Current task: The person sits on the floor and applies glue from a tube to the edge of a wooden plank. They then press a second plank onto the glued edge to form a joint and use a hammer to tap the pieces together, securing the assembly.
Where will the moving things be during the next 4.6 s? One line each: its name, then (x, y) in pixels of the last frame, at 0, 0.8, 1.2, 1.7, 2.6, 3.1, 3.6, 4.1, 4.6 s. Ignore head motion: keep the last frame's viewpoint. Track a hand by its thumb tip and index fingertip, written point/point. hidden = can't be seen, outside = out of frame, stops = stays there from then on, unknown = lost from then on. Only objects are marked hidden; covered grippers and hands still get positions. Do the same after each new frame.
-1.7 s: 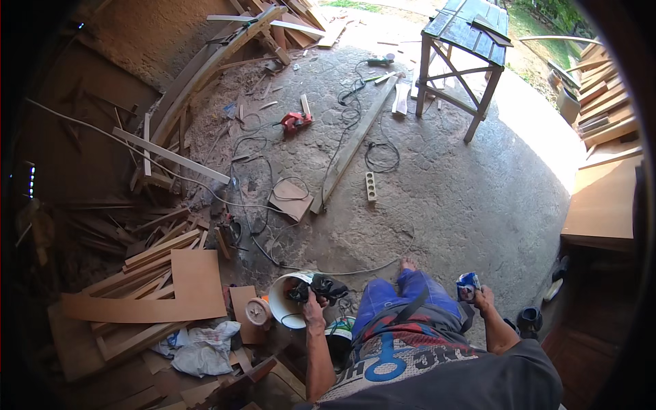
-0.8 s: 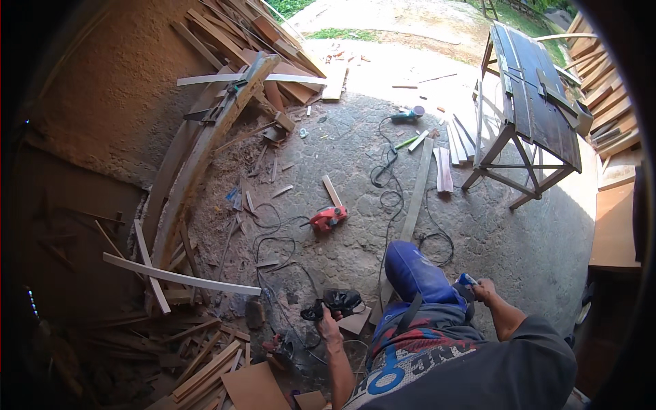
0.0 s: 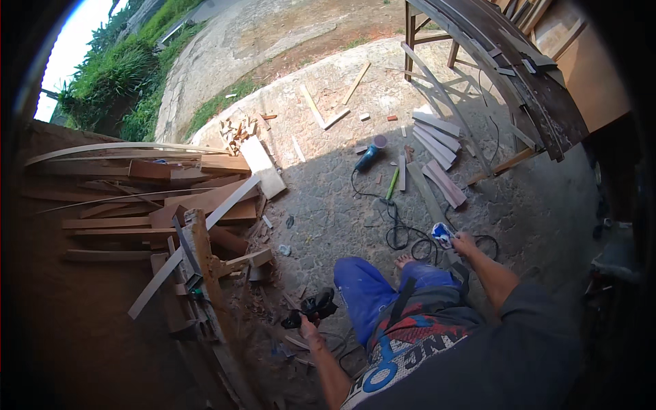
blue and white glue pouch: (442, 235) (348, 211) (356, 199) stops
black plastic bag: (312, 307) (287, 197) (298, 191) (298, 190) stops
long grey weathered plank: (427, 197) (427, 197) (444, 220) (452, 201) (395, 150) (415, 165) (403, 122) (376, 96) (376, 96)
teal angle grinder: (370, 155) (370, 155) (370, 155) (370, 155) (370, 155) (370, 155) (372, 149) (332, 150) (316, 150)
short pale wood batten: (402, 173) (402, 173) (402, 173) (402, 173) (402, 173) (402, 173) (402, 173) (402, 181) (402, 188)
small white wood block: hidden hidden hidden hidden hidden hidden hidden (401, 132) (413, 173)
left hand: (300, 313)/(307, 311) (277, 200)/(277, 201) (288, 188)/(283, 180) (333, 173)/(337, 162) (369, 124)/(379, 129) (386, 152)/(380, 136) (367, 165)/(365, 151) (335, 163)/(329, 153) (320, 162)/(312, 158)
right hand: (452, 240)/(453, 242) (355, 218)/(358, 219) (440, 243)/(452, 233) (457, 257)/(470, 248) (416, 245)/(433, 231) (408, 248)/(427, 240) (415, 184)/(429, 170) (390, 136)/(400, 126) (394, 172)/(400, 165)

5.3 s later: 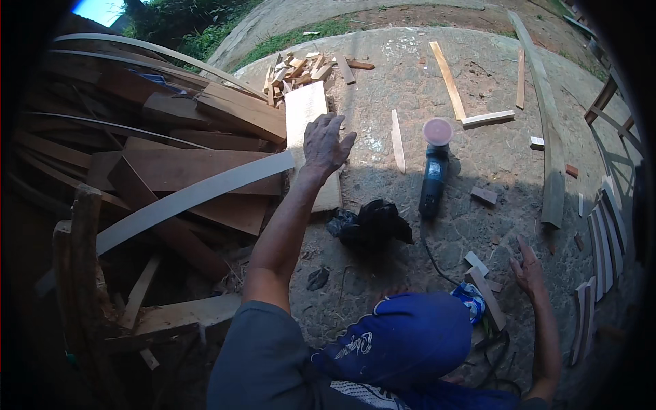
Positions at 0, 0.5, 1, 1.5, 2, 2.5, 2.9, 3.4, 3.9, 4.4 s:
wide reddish-brown board: (184, 171) (184, 171) (184, 171) (184, 171) (191, 178) (202, 167) (191, 165) (161, 139) (229, 59) (585, 109)
long thin white strip: (169, 207) (177, 215) (164, 256) stops
thin dark brown board: (166, 219) (166, 219) (166, 219) (138, 203) hidden hidden hidden hidden hidden hidden
left hand: (353, 143)/(342, 118) (262, 203)/(270, 177) (196, 190)/(186, 194) (179, 225)/(176, 220) (149, 191)/(153, 200) (157, 173)/(162, 181) (155, 167)/(152, 183) (149, 144)/(139, 154) (158, 85)/(165, 69) unknown
right hand: (512, 264)/(519, 237) (526, 273)/(530, 246) (531, 267)/(531, 241) (540, 264)/(541, 238) (538, 258)/(542, 238) (544, 273)/(550, 255) (548, 264)/(553, 246) (537, 247)/(542, 228) (539, 218)/(545, 192) unknown

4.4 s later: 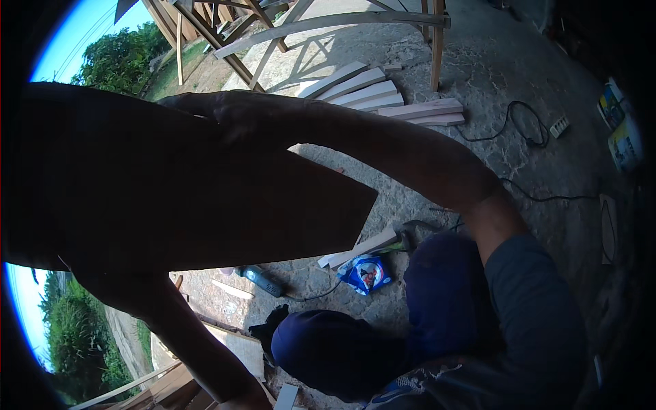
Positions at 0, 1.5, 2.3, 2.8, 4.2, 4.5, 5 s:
blue and white glue pouch: (365, 274) (365, 274) (365, 274) (365, 274) (358, 293) (392, 238) (402, 168)
wide reddish-brown board: (174, 184) (409, 167) (391, 172) (389, 179) (382, 177) stops
left hand: (70, 239)/(81, 200) (344, 177)/(357, 179) (355, 207)/(341, 168) (352, 218)/(357, 170) (285, 239)/(279, 218) (332, 209)/(325, 199) (404, 170)/(405, 163)
right hand: (210, 183)/(179, 112) (382, 146)/(394, 153) (394, 154)/(399, 143) (428, 206)/(413, 169) (364, 288)/(364, 284) (403, 222)/(404, 221) (421, 158)/(416, 150)

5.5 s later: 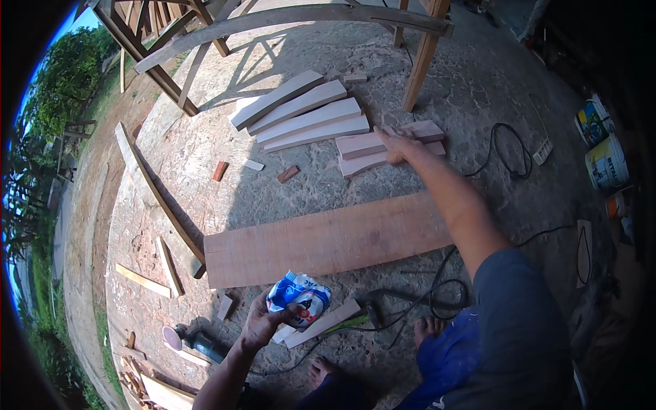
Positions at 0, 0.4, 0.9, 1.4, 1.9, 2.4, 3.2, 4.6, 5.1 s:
blue and white glue pouch: (298, 298) (308, 273) (338, 238) (395, 244) (424, 243) (429, 241) (422, 222) (413, 256) (418, 255)
pinkish curved wood piece: (390, 137) (381, 174) (386, 191) (386, 191) (380, 176) (370, 153) stops
pinkish curved wood piece: (390, 157) (380, 189) (393, 189) (393, 189) (393, 189) (393, 189) (378, 196) (344, 246) (347, 252)
left hand: (298, 305)/(296, 288) (306, 282)/(302, 263) (325, 232)/(332, 220) (381, 250)/(381, 249) (343, 199)/(329, 167) (351, 177)/(342, 157) (359, 212)/(359, 196) (341, 184)/(372, 197) (353, 196)/(368, 233)
right hand: (395, 159)/(378, 127) (377, 194)/(369, 157) (337, 276)/(316, 226) (383, 238)/(370, 238) (410, 243)/(409, 233) (420, 228)/(414, 225) (409, 197)/(399, 190) (400, 233)/(387, 236) (402, 221)/(390, 231)

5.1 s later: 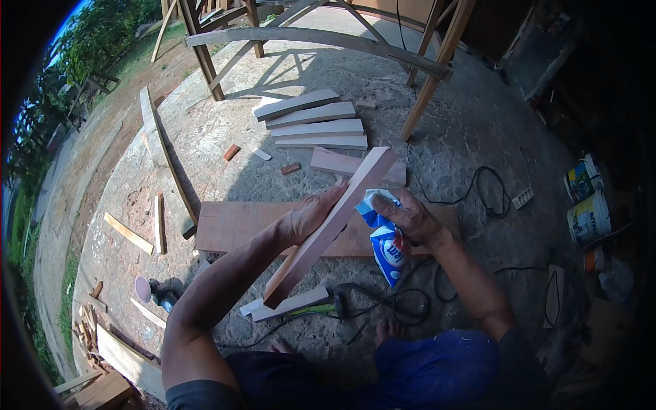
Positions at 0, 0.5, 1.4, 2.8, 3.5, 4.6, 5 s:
blue and white glue pouch: (385, 236) (373, 213) (351, 251) (365, 233) (364, 227) (353, 232) (348, 233)
pinkish curved wood piece: (328, 225) (325, 226) (298, 229) (311, 238) stops
left hand: (342, 180)/(348, 216) (325, 177)/(343, 199) (290, 180)/(311, 197) (320, 205)/(318, 215) (356, 226)/(354, 219) (350, 228)/(343, 225) (347, 226)/(337, 224)
right hand: (375, 194)/(365, 209) (356, 221)/(369, 196) (367, 254)/(354, 233) (353, 240)/(349, 217) (355, 236)/(352, 195) (368, 223)/(367, 218) (364, 224)/(365, 217)

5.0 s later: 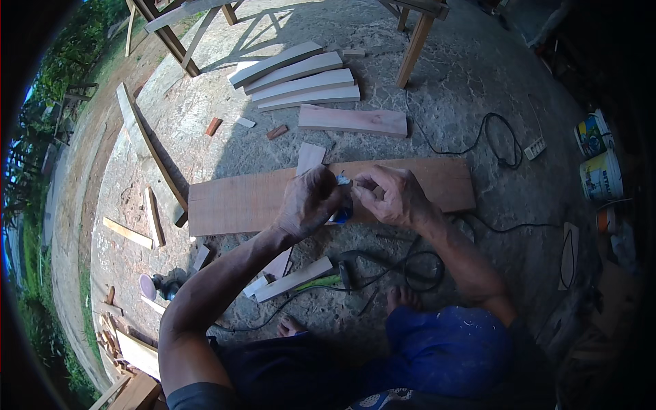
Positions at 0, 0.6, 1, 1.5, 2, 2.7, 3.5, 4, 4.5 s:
blue and white glue pouch: (343, 200) (347, 206) (357, 178) (352, 194) (346, 189) (352, 185) (344, 181) (363, 192) (377, 211)
pinkish curved wood piece: (293, 210) (293, 210) (293, 210) (293, 210) (293, 210) (293, 210) (293, 210) (293, 210) (295, 231)
left hand: (342, 192)/(331, 190) (350, 194)/(339, 191) (354, 185)/(342, 186) (347, 192)/(340, 189) (338, 185)/(333, 183) (346, 177)/(339, 177) (342, 170)/(335, 171) (355, 152)/(347, 156) (290, 236)/(307, 220)
right hand: (361, 188)/(361, 179) (360, 184)/(363, 178) (422, 126)/(423, 127) (422, 131)/(418, 132) (443, 147)/(439, 133) (445, 153)/(450, 139) (387, 171)/(400, 139) (350, 191)/(349, 162) (365, 214)/(367, 188)

